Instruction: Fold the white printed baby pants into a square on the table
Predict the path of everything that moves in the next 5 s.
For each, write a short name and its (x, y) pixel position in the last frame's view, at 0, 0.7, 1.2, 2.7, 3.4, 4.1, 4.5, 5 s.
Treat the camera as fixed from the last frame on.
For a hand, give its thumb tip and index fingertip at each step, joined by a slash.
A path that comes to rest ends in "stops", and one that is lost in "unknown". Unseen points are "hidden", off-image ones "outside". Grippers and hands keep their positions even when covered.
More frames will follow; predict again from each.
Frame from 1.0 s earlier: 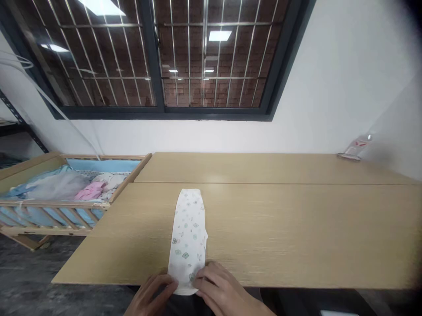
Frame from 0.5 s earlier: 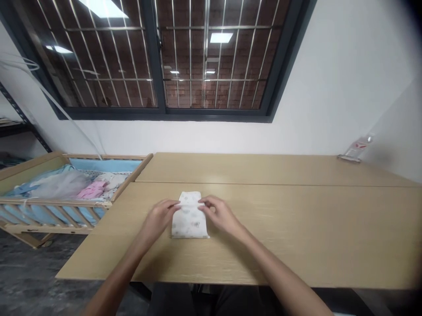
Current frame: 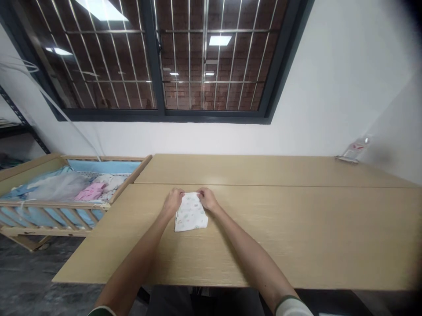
left hand: (183, 193)/(186, 194) (205, 242)/(197, 224) (204, 243)/(192, 230) (177, 229)/(181, 229) (182, 229)/(184, 227) (185, 203)/(184, 204) (182, 204)/(181, 201) (201, 214)/(194, 200)
right hand: (199, 194)/(196, 194) (197, 193)/(195, 190) (173, 234)/(161, 225) (197, 232)/(192, 217) (203, 217)/(202, 222) (204, 198)/(204, 201) (207, 194)/(207, 197) (195, 215)/(191, 201)

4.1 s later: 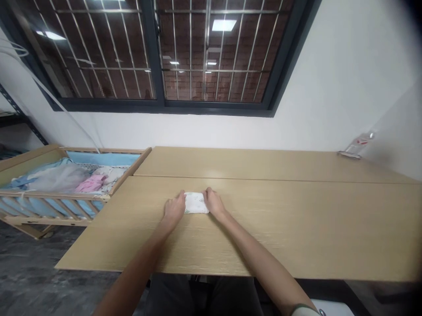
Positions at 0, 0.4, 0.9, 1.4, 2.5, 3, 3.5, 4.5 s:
left hand: (184, 196)/(183, 197) (182, 197)/(181, 194) (201, 207)/(193, 193) (193, 210)/(186, 194) (196, 208)/(190, 200) (205, 214)/(196, 208) (219, 231)/(210, 215) (213, 224)/(205, 210)
right hand: (204, 191)/(204, 194) (207, 188)/(207, 190) (195, 207)/(191, 194) (200, 207)/(200, 193) (204, 189)/(206, 181) (202, 190)/(201, 184) (198, 225)/(187, 214) (204, 188)/(202, 179)

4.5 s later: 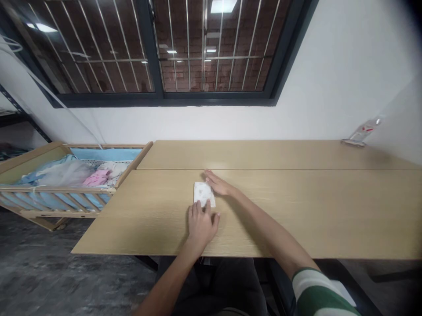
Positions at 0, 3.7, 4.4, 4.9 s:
white printed baby pants: (204, 194) (178, 234) (203, 213) (203, 208)
right hand: (206, 179)/(204, 171) (221, 209)/(216, 202) (224, 185)/(220, 184) (220, 185)/(216, 179)

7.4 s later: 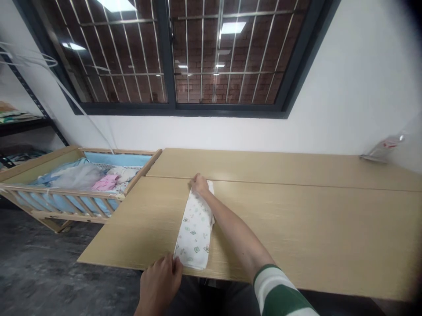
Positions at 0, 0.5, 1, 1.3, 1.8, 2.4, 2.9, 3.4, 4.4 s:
white printed baby pants: (196, 225) (200, 215) (197, 225) (196, 224) (197, 225) (199, 224) (205, 234) (203, 214) (208, 206)
left hand: (173, 259)/(171, 269) (201, 278)/(195, 258) (197, 283)/(199, 257) (198, 284)/(199, 258) (196, 282)/(199, 258) (181, 271)/(188, 261) (182, 280)/(196, 271) (194, 193)/(196, 193) (219, 237)/(213, 220)
right hand: (192, 181)/(194, 179) (176, 252)/(164, 232) (188, 227)/(180, 213) (195, 200)/(190, 191) (199, 190)/(194, 182) (208, 284)/(197, 258) (225, 284)/(210, 273) (211, 195)/(208, 193) (217, 190)/(214, 183)

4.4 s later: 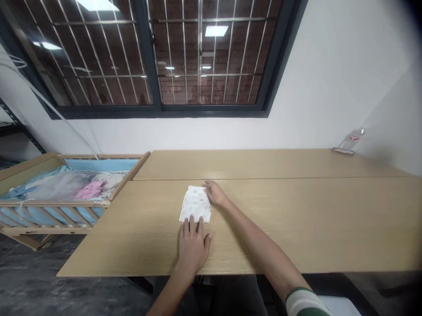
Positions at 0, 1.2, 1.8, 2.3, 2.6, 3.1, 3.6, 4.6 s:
white printed baby pants: (196, 205) (196, 209) (198, 206) (198, 202) (197, 198) (196, 196) (198, 193) (200, 195)
left hand: (207, 233)/(201, 218) (212, 239)/(203, 220) (187, 224)/(190, 220) (188, 209)/(190, 211) (189, 202)/(190, 202) (188, 193)/(186, 197) (199, 196)/(195, 183) (201, 203)/(197, 188)
right hand: (205, 188)/(202, 182) (193, 197)/(187, 189) (209, 232)/(204, 206) (209, 218)/(202, 210) (208, 200)/(204, 201) (208, 194)/(208, 183) (195, 202)/(193, 186) (203, 202)/(202, 189)

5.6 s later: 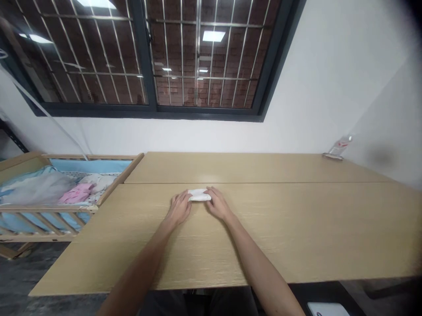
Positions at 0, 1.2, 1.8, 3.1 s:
white printed baby pants: (199, 195) (198, 205) (194, 211) (195, 216)
left hand: (188, 202)/(193, 195) (206, 231)/(199, 217) (206, 231)/(199, 217) (187, 217)/(183, 219)
right hand: (209, 200)/(203, 192) (185, 217)/(177, 204) (194, 205)/(187, 196) (196, 207)/(198, 203)

